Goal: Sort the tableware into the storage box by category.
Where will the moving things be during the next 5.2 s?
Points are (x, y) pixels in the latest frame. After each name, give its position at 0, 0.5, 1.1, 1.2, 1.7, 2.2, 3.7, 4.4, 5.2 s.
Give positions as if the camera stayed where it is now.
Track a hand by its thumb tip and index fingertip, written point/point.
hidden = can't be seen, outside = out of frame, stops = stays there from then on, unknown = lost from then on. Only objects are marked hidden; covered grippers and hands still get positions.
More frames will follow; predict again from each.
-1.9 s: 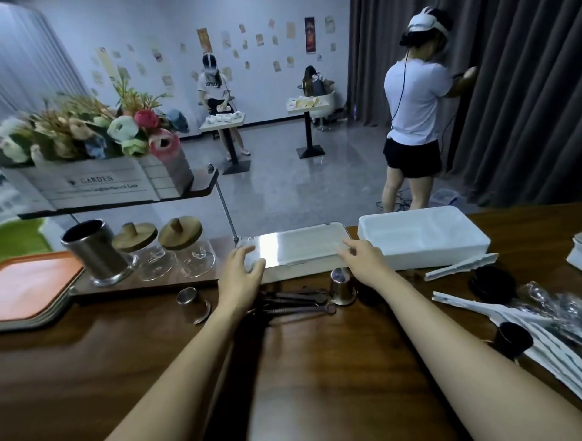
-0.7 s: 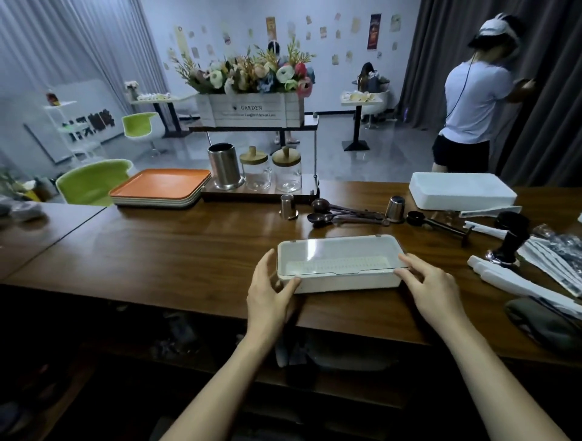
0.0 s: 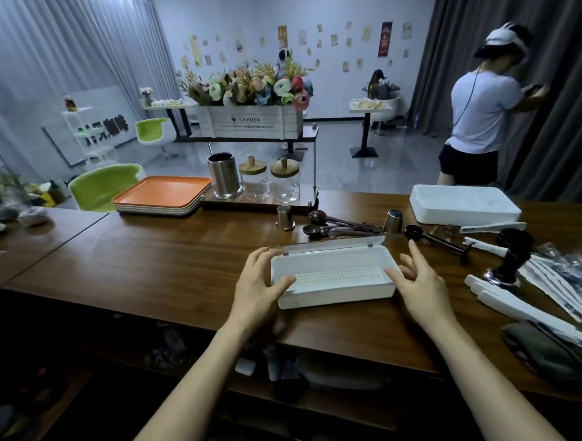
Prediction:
white storage box with clear hinged lid: (334, 275) (344, 287) (381, 295) (394, 292) (416, 284) (417, 285) (410, 299) (416, 295) (413, 299)
white serving tongs: (532, 293) (532, 293) (532, 293) (532, 293) (532, 293) (520, 299) (427, 272) (392, 299) (402, 288)
left hand: (293, 277)/(284, 254) (310, 281)/(291, 242) (359, 325)/(321, 270) (379, 323)/(331, 270) (415, 320)/(352, 276) (409, 320)/(356, 275) (390, 326)/(351, 273) (384, 328)/(348, 275) (379, 323)/(347, 270)
right hand: (387, 267)/(409, 241) (384, 280)/(403, 271) (445, 287)/(462, 275) (486, 291)/(498, 280) (539, 322)/(567, 291) (525, 318)/(574, 276) (451, 278)/(440, 255) (411, 300)/(394, 286) (421, 290)/(404, 281)

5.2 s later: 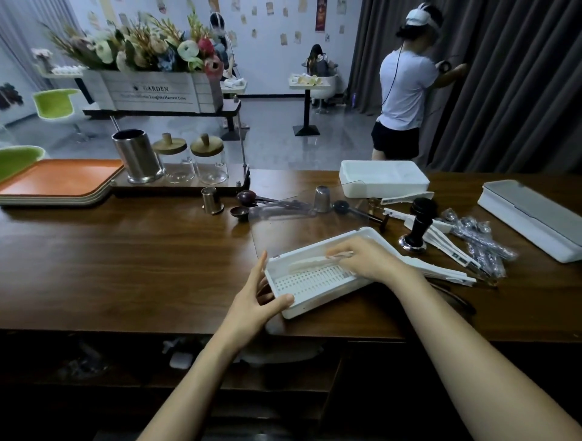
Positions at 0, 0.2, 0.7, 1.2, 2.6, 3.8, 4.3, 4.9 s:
white storage box with clear hinged lid: (329, 271) (327, 273) (346, 270) (342, 263) stops
white serving tongs: (441, 258) (441, 258) (441, 258) (440, 256) (317, 251) (327, 259) (324, 264) (324, 264)
left hand: (296, 299)/(267, 249) (295, 300)/(270, 250) (322, 283)/(280, 247) (308, 275)/(283, 248) (317, 276)/(283, 248) stops
right hand: (340, 261)/(325, 255) (349, 262)/(343, 247) (428, 251)/(432, 239) (430, 277)/(449, 229) (311, 262)/(307, 246) (342, 262)/(329, 254) (439, 248)/(443, 232) (432, 270)/(450, 228)

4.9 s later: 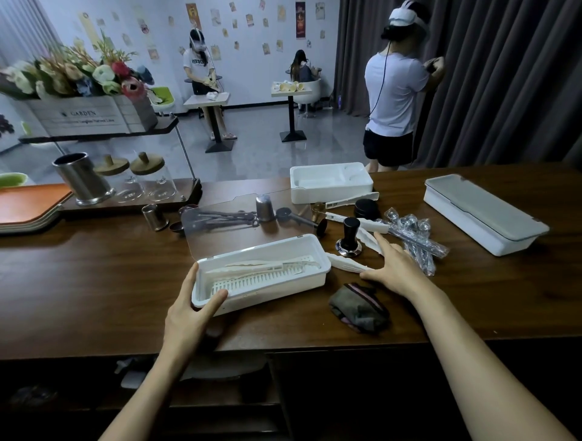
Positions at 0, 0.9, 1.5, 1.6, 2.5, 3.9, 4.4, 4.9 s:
white serving tongs: (366, 256) (255, 224) (240, 268) (246, 273) (252, 283) (261, 286) stops
bunch of small white tongs: (354, 211) (354, 211) (354, 211) (354, 211) (354, 211) (356, 208) (358, 210) (334, 164)
right hand: (358, 273)/(378, 229) (256, 239)/(251, 217) (237, 278)/(232, 266) (245, 280)/(242, 267) (253, 281)/(253, 275) (332, 216)/(331, 196) (336, 215)/(331, 198) (332, 176)/(328, 155)

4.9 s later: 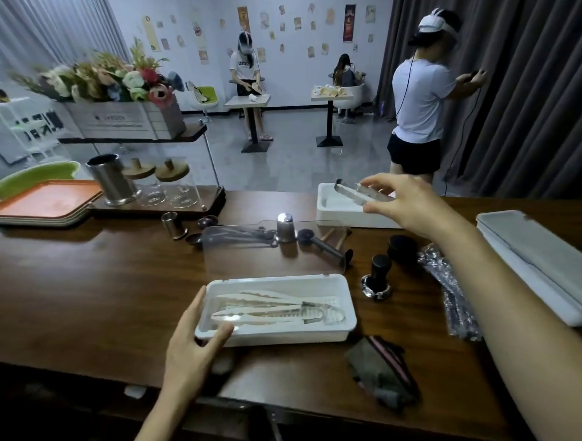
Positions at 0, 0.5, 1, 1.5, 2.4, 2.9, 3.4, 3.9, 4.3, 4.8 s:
white storage box with clear hinged lid: (276, 310) (283, 309) (287, 310) (284, 309) (282, 307) (279, 309) (282, 307) (263, 281) (253, 187) (262, 189)
bunch of small white tongs: (366, 194) (220, 278) (249, 310) (256, 303) (272, 306) hidden hidden hidden hidden hidden
left hand: (230, 325)/(208, 287) (218, 333)/(207, 284) (220, 333)/(206, 283) (219, 331)/(210, 281) (209, 255)/(203, 228) (190, 284)/(203, 276) (209, 326)/(210, 301) (206, 300)/(189, 269) (207, 192)/(195, 172) (234, 188)/(221, 175)
right hand: (362, 209)/(359, 183) (220, 294)/(215, 265) (256, 323)/(255, 305) (275, 296)/(272, 286) (335, 256)/(332, 241) (345, 283)/(337, 276) (339, 325)/(336, 304) (300, 293)/(319, 261) (268, 184)/(294, 167) (268, 181)/(288, 173)

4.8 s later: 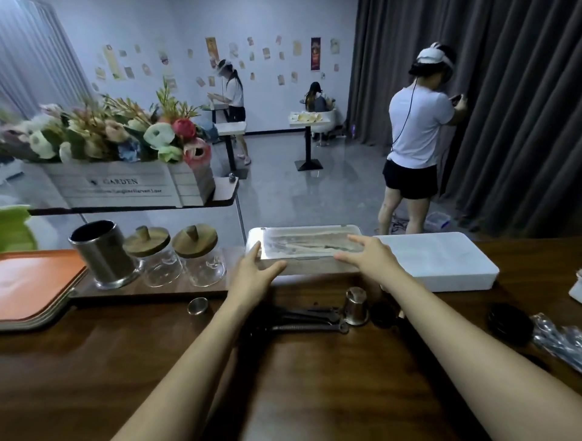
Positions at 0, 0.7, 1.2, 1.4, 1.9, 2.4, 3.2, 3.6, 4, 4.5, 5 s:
white storage box with clear hinged lid: (305, 250) (305, 264) (300, 263) stops
white storage box with smoky hinged lid: (577, 286) (577, 286) (577, 286) (577, 286) outside outside outside outside outside outside outside
left hand: (287, 262)/(261, 241) (286, 276)/(265, 258) (393, 263)/(374, 233) (497, 278)/(471, 243) outside outside outside outside outside outside outside
right hand: (334, 251)/(348, 234) (337, 263)/(348, 251) (467, 248)/(467, 237) (577, 267)/(572, 257) outside outside outside outside outside outside outside

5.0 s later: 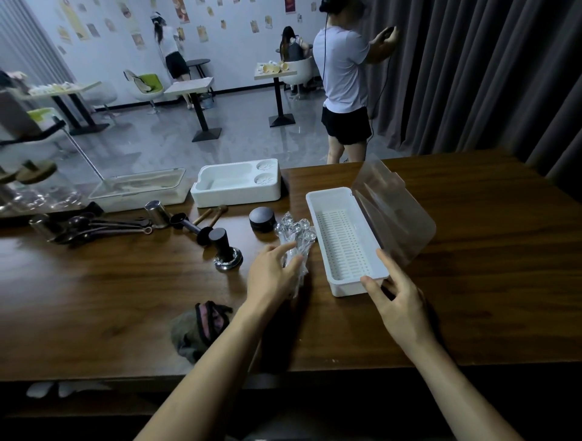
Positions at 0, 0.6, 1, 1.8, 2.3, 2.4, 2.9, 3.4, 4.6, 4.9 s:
plastic-wrapped long metal spoon: (289, 250) (284, 249) (315, 230) (345, 244) stops
plastic-wrapped long metal spoon: hidden hidden hidden hidden (291, 246) (290, 246) (307, 225) (338, 240) (332, 247) (332, 247)
left hand: (302, 254)/(297, 243) (283, 263)/(287, 249) (322, 235)/(314, 218) (342, 237)/(342, 224) (291, 255)/(293, 240) (289, 253)/(294, 240) (307, 225)/(313, 214) (344, 245)/(344, 231) (306, 254)/(299, 241) (309, 256)/(307, 240)

